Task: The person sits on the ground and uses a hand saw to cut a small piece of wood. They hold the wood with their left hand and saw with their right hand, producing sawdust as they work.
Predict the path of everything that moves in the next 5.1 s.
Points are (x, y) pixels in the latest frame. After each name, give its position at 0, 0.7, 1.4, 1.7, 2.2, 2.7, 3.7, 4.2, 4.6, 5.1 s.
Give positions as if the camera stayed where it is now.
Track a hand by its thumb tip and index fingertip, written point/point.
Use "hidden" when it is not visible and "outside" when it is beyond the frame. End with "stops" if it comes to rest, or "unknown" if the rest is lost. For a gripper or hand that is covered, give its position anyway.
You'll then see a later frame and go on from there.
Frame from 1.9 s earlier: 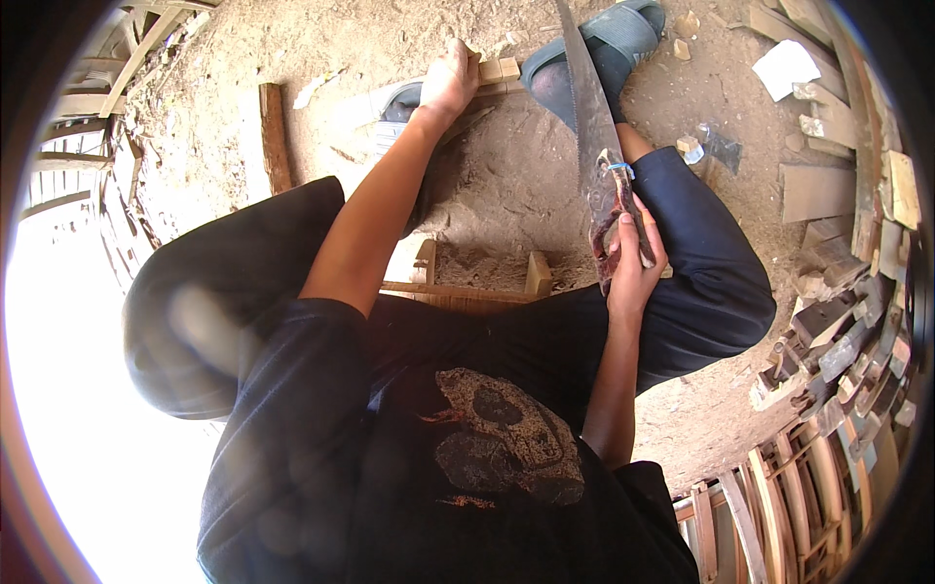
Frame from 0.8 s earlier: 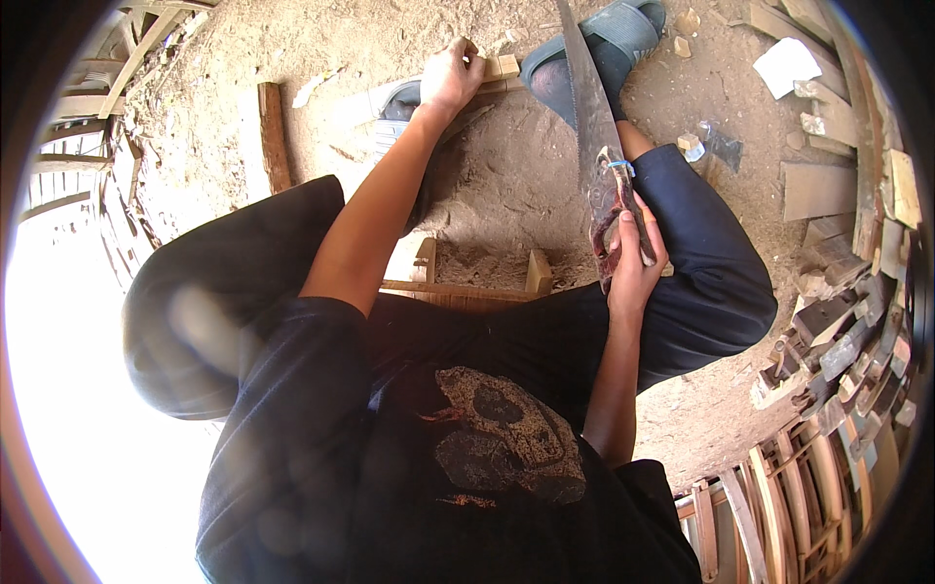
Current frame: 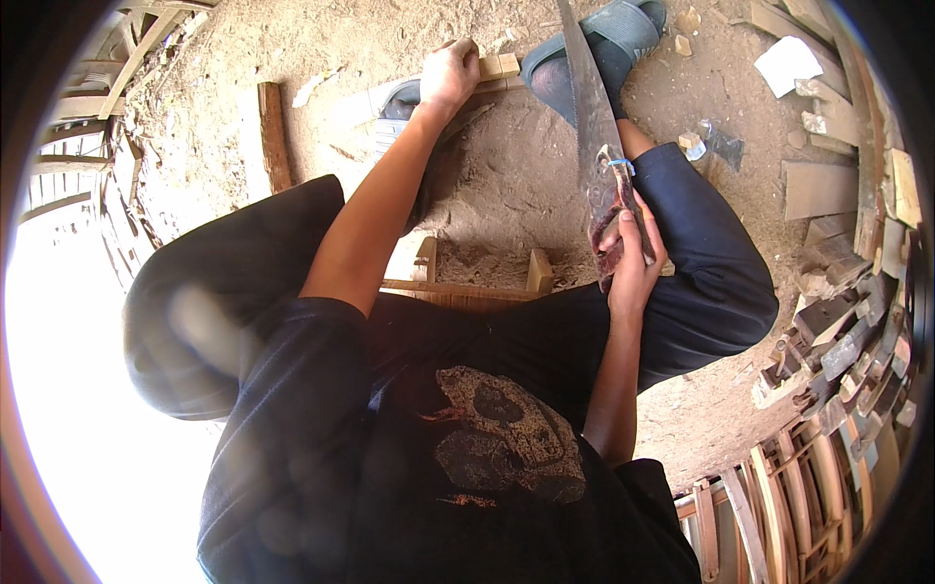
hand saw with blue band on handle: (599, 139) (560, 213) (557, 214) (561, 217) (556, 220) (560, 248) (542, 218) (557, 248) (567, 245) (539, 199)
left hand: (477, 55)/(475, 51) (499, 83)/(473, 55) (500, 85)/(472, 48) (500, 86)/(475, 51) (501, 89)/(478, 55) (498, 84)/(477, 55) (491, 90)/(468, 55) (494, 86)/(473, 52) (497, 83)/(482, 56) (486, 78)/(478, 56)
right hand: (622, 210)/(628, 188) (582, 325)/(598, 287) (565, 324)/(587, 281) (573, 323)/(594, 281) (571, 330)/(589, 285) (565, 359)/(587, 315) (537, 310)/(554, 265) (560, 345)/(586, 303) (576, 341)/(596, 299) (550, 298)/(564, 260)

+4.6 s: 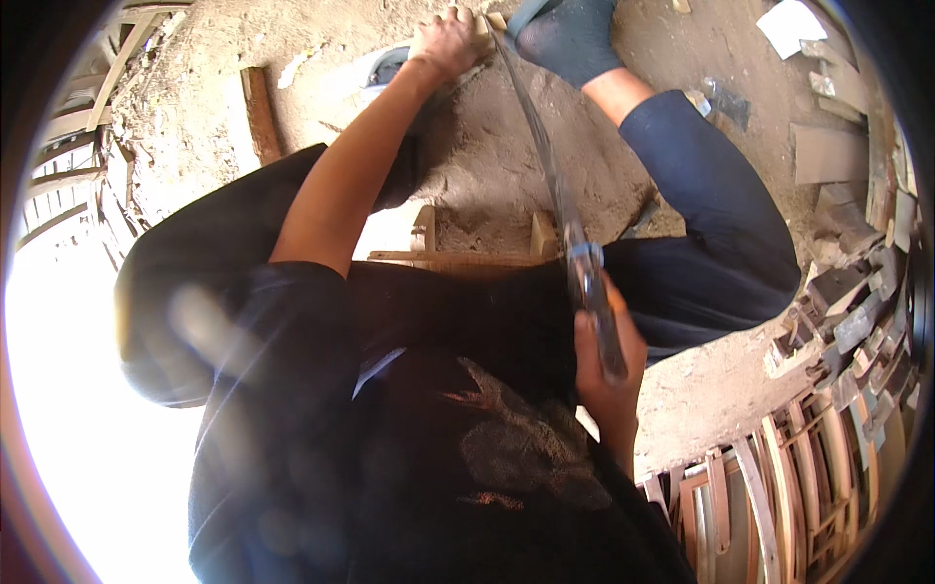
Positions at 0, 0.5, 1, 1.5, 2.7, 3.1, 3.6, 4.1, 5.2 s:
hand saw with blue band on handle: (565, 204) (532, 158) (564, 208) (535, 155) (560, 200) (554, 197) (553, 184) (574, 203) (539, 166)
left hand: (484, 45)/(466, 19) (472, 41)/(462, 19) (492, 46)/(473, 20) (471, 42)/(447, 14) (492, 51)/(463, 11) (488, 56)/(462, 24) (478, 49)/(453, 9) (476, 40)/(455, 19) (485, 45)/(457, 32)
right hand: (580, 306)/(599, 260) (551, 261)/(563, 221) (566, 303)/(588, 260) (552, 264)/(567, 223) (576, 311)/(598, 267) (566, 304)/(589, 259) (575, 291)/(592, 253) (587, 319)/(610, 281) (557, 286)/(578, 236)

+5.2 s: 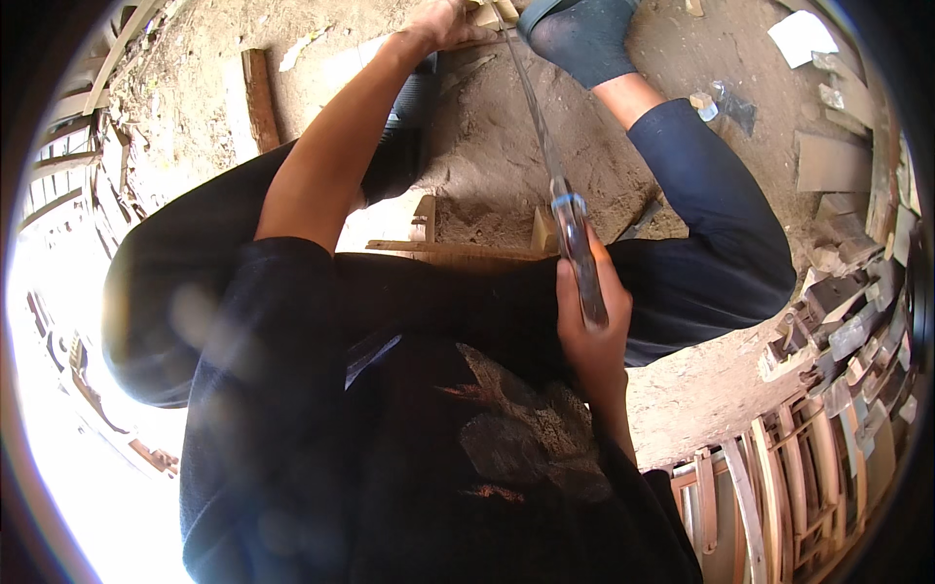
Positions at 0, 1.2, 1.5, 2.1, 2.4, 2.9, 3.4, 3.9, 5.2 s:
hand saw with blue band on handle: (554, 164) (553, 174) (571, 210) (570, 200) (567, 206) (542, 150) (568, 197) (562, 196) (572, 207)
left hand: (500, 38)/(472, 24) (489, 42)/(466, 16) (502, 43)/(466, 3) stops
right hand: (566, 286)/(590, 236) (565, 293)/(587, 241) (571, 312)/(598, 259) (581, 307)/(605, 258) (574, 306)/(595, 255) (560, 271)/(573, 229) (578, 297)/(595, 247) (568, 294)/(589, 245) (577, 297)/(599, 244)

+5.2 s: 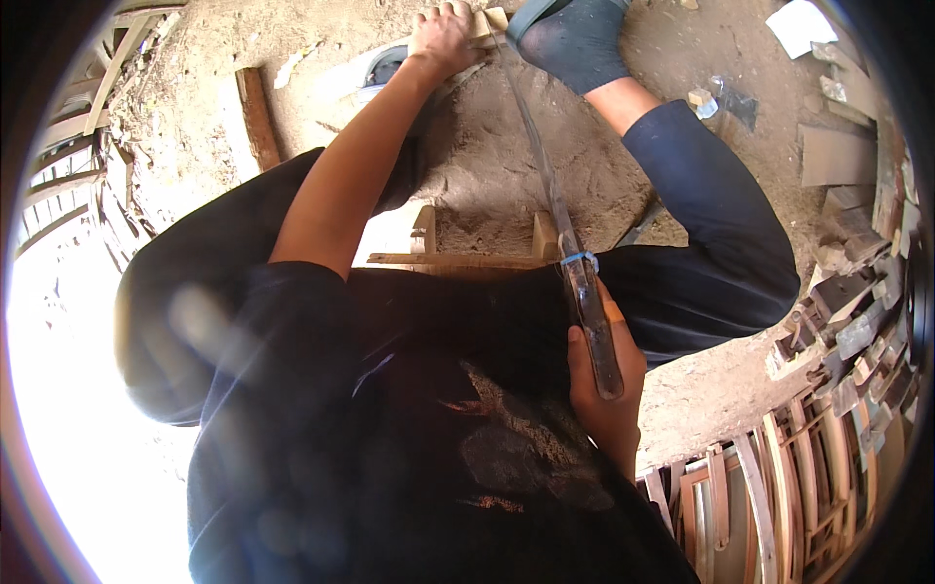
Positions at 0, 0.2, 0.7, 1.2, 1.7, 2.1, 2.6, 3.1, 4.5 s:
hand saw with blue band on handle: (561, 215) (540, 172) (548, 195) (554, 205) (543, 160) (535, 177) (548, 178) (552, 157) (544, 162)
right hand: (568, 304)/(589, 250) (561, 289)/(579, 236) (566, 300)/(585, 250) (564, 307)/(584, 257) (560, 287)/(576, 234) (557, 287)/(573, 234) (556, 287)/(569, 234) (568, 253)/(578, 219) (561, 283)/(576, 236)

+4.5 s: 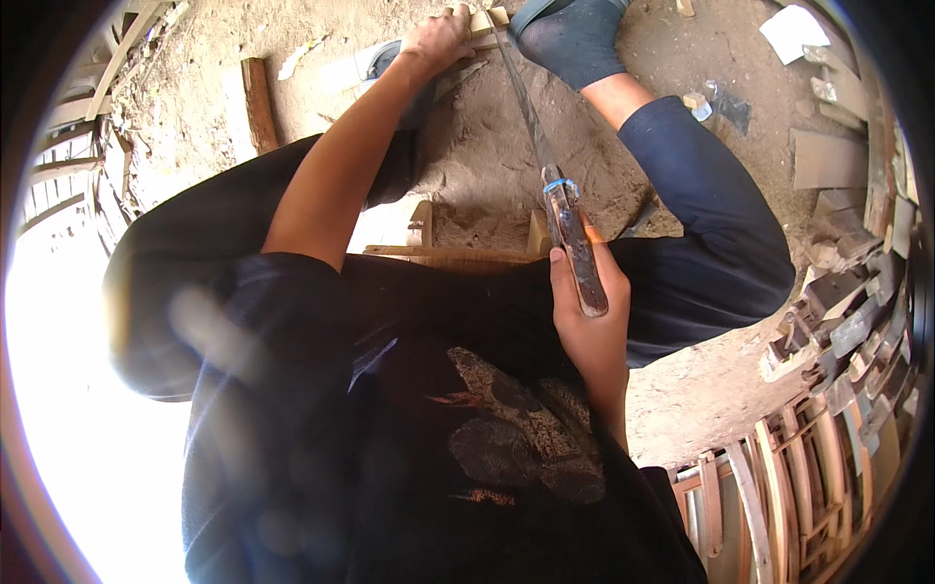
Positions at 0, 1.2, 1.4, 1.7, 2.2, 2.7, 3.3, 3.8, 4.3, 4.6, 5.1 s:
hand saw with blue band on handle: (545, 156) (560, 230) (544, 160) (532, 153) (563, 221) (543, 151) (559, 188) (555, 190) (559, 197) (559, 181) (555, 160)
left hand: (483, 53)/(454, 15) (475, 50)/(456, 21) (468, 46)/(456, 17) (472, 45)/(456, 17) (475, 50)/(458, 15) (465, 45)/(459, 9) (465, 41)/(458, 10) (478, 46)/(448, 13) (482, 41)/(455, 10) (483, 30)/(468, 17) (495, 50)/(457, 7)
right hand: (560, 275)/(574, 229) (570, 320)/(590, 270) (564, 273)/(573, 231) (553, 279)/(572, 232) (573, 306)/(591, 261) (559, 266)/(572, 222) (566, 280)/(580, 238) (567, 293)/(585, 245) (574, 303)/(594, 258) (580, 280)/(599, 240) (563, 252)/(581, 199)

